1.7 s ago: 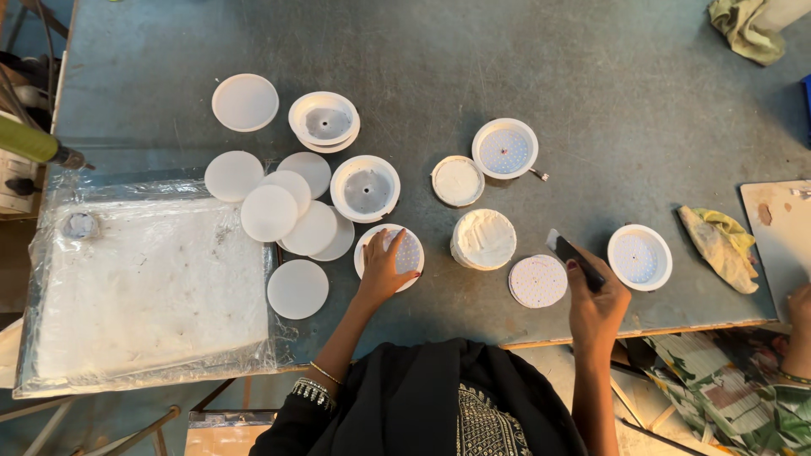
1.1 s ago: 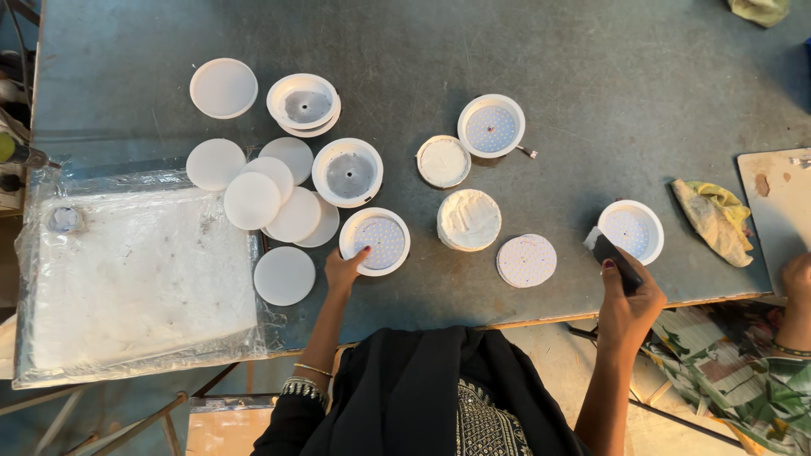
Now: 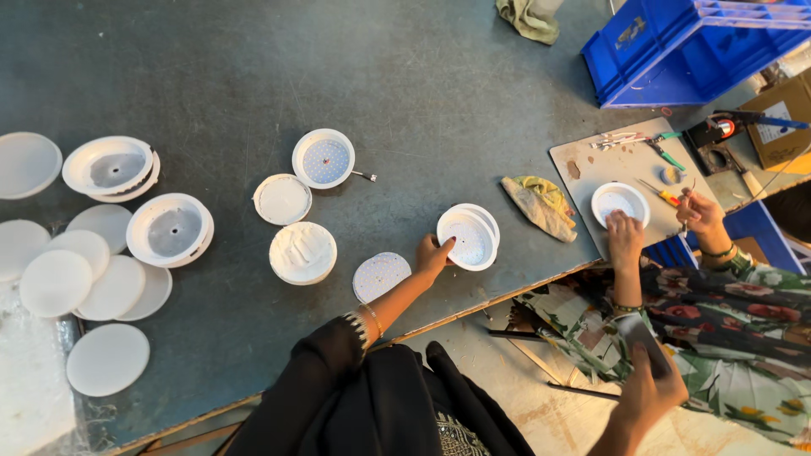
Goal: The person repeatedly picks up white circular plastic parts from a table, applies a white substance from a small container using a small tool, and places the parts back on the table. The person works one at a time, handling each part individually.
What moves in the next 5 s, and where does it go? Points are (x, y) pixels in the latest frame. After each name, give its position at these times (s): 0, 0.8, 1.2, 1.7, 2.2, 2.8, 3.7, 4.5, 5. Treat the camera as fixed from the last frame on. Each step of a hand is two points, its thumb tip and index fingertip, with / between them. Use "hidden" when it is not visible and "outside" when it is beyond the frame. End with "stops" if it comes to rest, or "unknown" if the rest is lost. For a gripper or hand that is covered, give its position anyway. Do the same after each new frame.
flat metal scraper: (641, 342) (589, 242) (430, 233) (358, 245) (362, 246) (358, 243) (268, 258) (267, 246) (384, 167)
white round lamp housing: (169, 229) (169, 229) (199, 227) (186, 225) (186, 270) (208, 283) (245, 271) (218, 274) (266, 283)
left hand: (457, 235)/(448, 238) (341, 242)/(315, 226) (189, 232)/(173, 231) (189, 212)/(187, 210) (177, 270)/(194, 252) (193, 273)/(217, 260) (227, 251)/(259, 243) (205, 259)/(238, 247) (254, 257)/(292, 248)
right hand: (640, 348)/(645, 343) (585, 258)/(587, 241) (431, 243)/(431, 226) (365, 247)/(358, 244) (362, 251)/(355, 237) (357, 248)/(355, 224) (278, 277)/(267, 252) (271, 250)/(277, 243) (386, 145)/(384, 151)

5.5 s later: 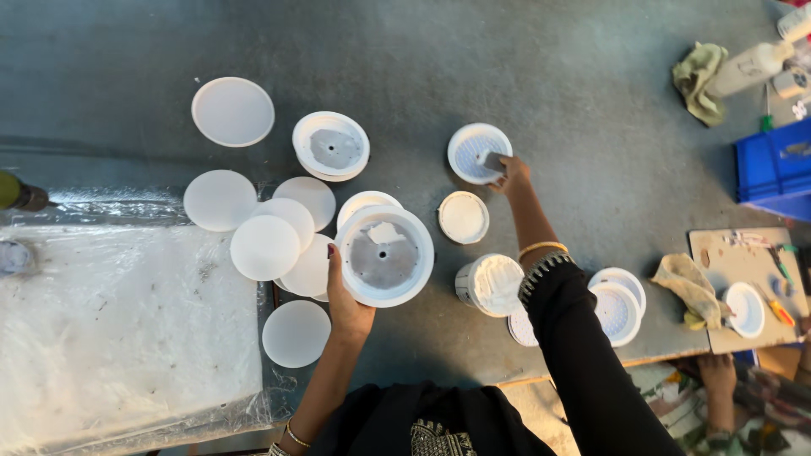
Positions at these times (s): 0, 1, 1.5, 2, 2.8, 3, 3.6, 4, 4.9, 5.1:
flat metal scraper: (493, 161) (426, 226) (430, 259) (431, 297) (440, 272) (437, 271) (434, 283) (436, 278) (438, 285) (504, 255)
white round lamp housing: (384, 256) (398, 260) (437, 300) (442, 296) (452, 306) (453, 305) (451, 297) (453, 300) (412, 278) (402, 287)
white LED lamp with wire: (479, 153) (349, 4) hidden hidden hidden hidden hidden hidden hidden hidden
left hand: (331, 252)/(353, 235) (366, 236)/(378, 225) (415, 246)/(419, 241) (406, 225)/(423, 230) (425, 252)/(425, 241) (420, 250)/(424, 240) (412, 249)/(417, 237) (416, 256)/(415, 236) (378, 244)/(385, 238) (373, 248)/(385, 253)
right hand: (496, 147)/(499, 152) (432, 226)/(430, 228) (431, 271)/(428, 248) (452, 315)/(433, 306) (445, 284)/(440, 265) (442, 279)/(437, 257) (437, 300)/(433, 275) (442, 292)/(440, 269) (441, 293)/(437, 279) (508, 261)/(505, 249)

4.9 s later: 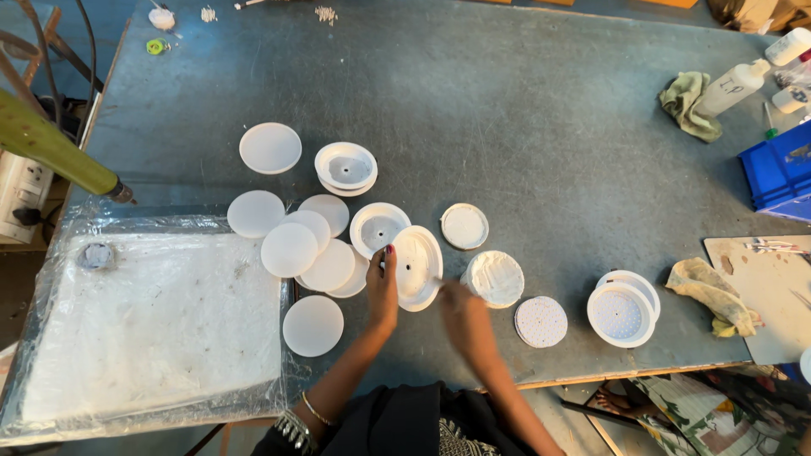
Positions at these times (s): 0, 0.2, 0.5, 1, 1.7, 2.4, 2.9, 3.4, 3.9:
flat metal scraper: (445, 289) (509, 263) (561, 278) (598, 291) (510, 274) (489, 282) (505, 284) (489, 266) (446, 274)
white round lamp housing: (413, 267) (412, 291) (416, 290) (409, 290) stops
round LED circuit board: (541, 322) (541, 322) (541, 322) (535, 326) (522, 365) (414, 254) (421, 262) (445, 269) (440, 264)
left hand: (389, 253)/(397, 252) (388, 267)/(401, 273) (398, 282)/(392, 276) (553, 373)/(556, 321) (549, 404)/(548, 355) (392, 239)/(413, 232) (398, 248)/(419, 242) (421, 252)/(448, 250) (418, 248)/(452, 243)
right hand: (448, 295)/(444, 283) (513, 267)/(509, 257) (567, 285)/(566, 273) (608, 299)/(607, 290) (519, 276)/(515, 267) (490, 289)/(486, 270) (505, 283)/(512, 277) (491, 278)/(488, 259) (450, 297)/(446, 270)

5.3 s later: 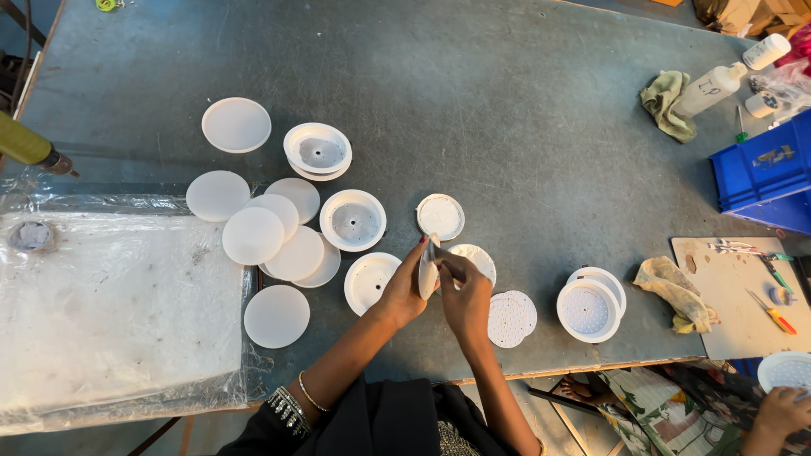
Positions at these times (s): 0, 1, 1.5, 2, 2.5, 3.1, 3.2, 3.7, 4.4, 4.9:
flat metal scraper: (442, 256) (434, 279) (445, 250) (436, 245) (423, 273) (560, 315) (572, 323) (652, 384) (711, 399) (664, 355)
white round lamp housing: (373, 284) (373, 284) (373, 284) (373, 284) (373, 284) (379, 286) (377, 285) (483, 305) (537, 258) (556, 253)
round LED circuit board: (428, 266) (421, 253) (416, 251) (413, 256) (381, 254) (378, 288) (375, 287) (470, 311) (533, 261) (555, 255)
left hand: (421, 241)/(437, 247) (415, 239)/(424, 224) (403, 235)/(422, 223) (394, 233)/(423, 234) (369, 237)/(387, 230) (363, 287)/(343, 266) (351, 290)/(341, 284) (429, 298)/(430, 295) (522, 264)/(514, 266) (400, 221)/(384, 200)
right hand: (445, 269)/(443, 251) (429, 281)/(432, 267) (441, 252)/(440, 243) (433, 255)/(434, 239) (433, 296)/(432, 274) (565, 320)/(563, 313) (574, 326)/(571, 320) (655, 389)/(651, 382) (719, 403)/(712, 399) (669, 358)/(665, 350)

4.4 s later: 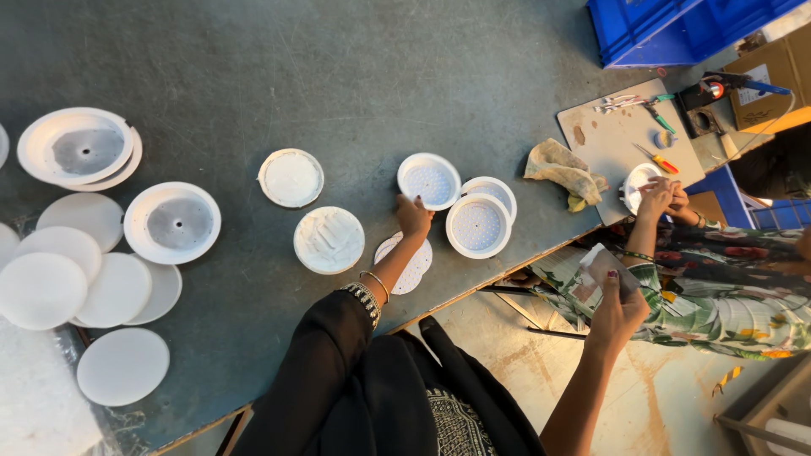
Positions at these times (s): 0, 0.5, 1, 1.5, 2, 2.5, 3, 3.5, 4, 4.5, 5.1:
flat metal scraper: (607, 270) (559, 246) (360, 231) (375, 225) (372, 213) (371, 214) (377, 210) (370, 211) (364, 227) (390, 214) (283, 240)
white round lamp housing: (172, 223) (172, 223) (203, 215) (229, 222) (265, 255) (264, 269) (265, 269) (262, 270) (262, 271) (265, 270) (222, 273)
left hand: (422, 188)/(416, 192) (257, 194)/(226, 177) (193, 182)/(194, 172) (237, 196)/(236, 199) (259, 239)/(261, 242) (253, 250)/(255, 244) (253, 252)/(261, 253) (252, 246)/(261, 247) (262, 238)/(272, 233) (252, 244)/(269, 239) (193, 262)/(237, 239)
right hand: (613, 272)/(609, 269) (564, 248)/(561, 240) (364, 233)/(357, 228) (372, 227)/(376, 213) (365, 215)/(375, 198) (363, 211)/(376, 204) (375, 205)/(388, 203) (371, 217)/(383, 213) (369, 231)/(376, 218) (392, 215)/(395, 209) (291, 257)/(279, 230)

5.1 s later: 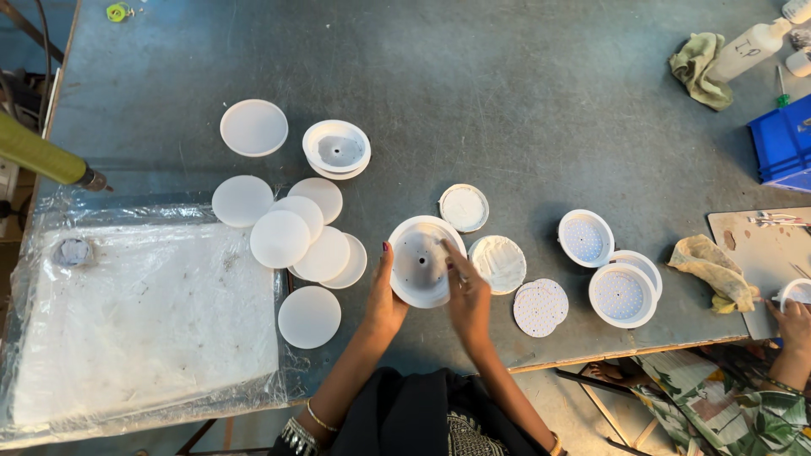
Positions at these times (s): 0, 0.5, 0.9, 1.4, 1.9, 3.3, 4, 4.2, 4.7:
flat metal scraper: (450, 253) (429, 256) (451, 252) (436, 266) (439, 280) (425, 296) (442, 281) (434, 297) (434, 264)
left hand: (383, 249)/(409, 243) (388, 256)/(394, 256) (408, 266)/(399, 259) (415, 264)/(408, 258) (395, 238)/(411, 246) (411, 256)/(400, 253) (416, 259)/(403, 250) (422, 264)/(403, 254) (413, 261)/(400, 256)
right hand: (451, 269)/(449, 244) (429, 292)/(429, 263) (455, 252)/(451, 251) (434, 270)/(432, 246) (447, 310)/(421, 298) (434, 304)/(427, 281) (445, 292)/(445, 272) (432, 302)/(430, 285) (433, 280)/(437, 254)

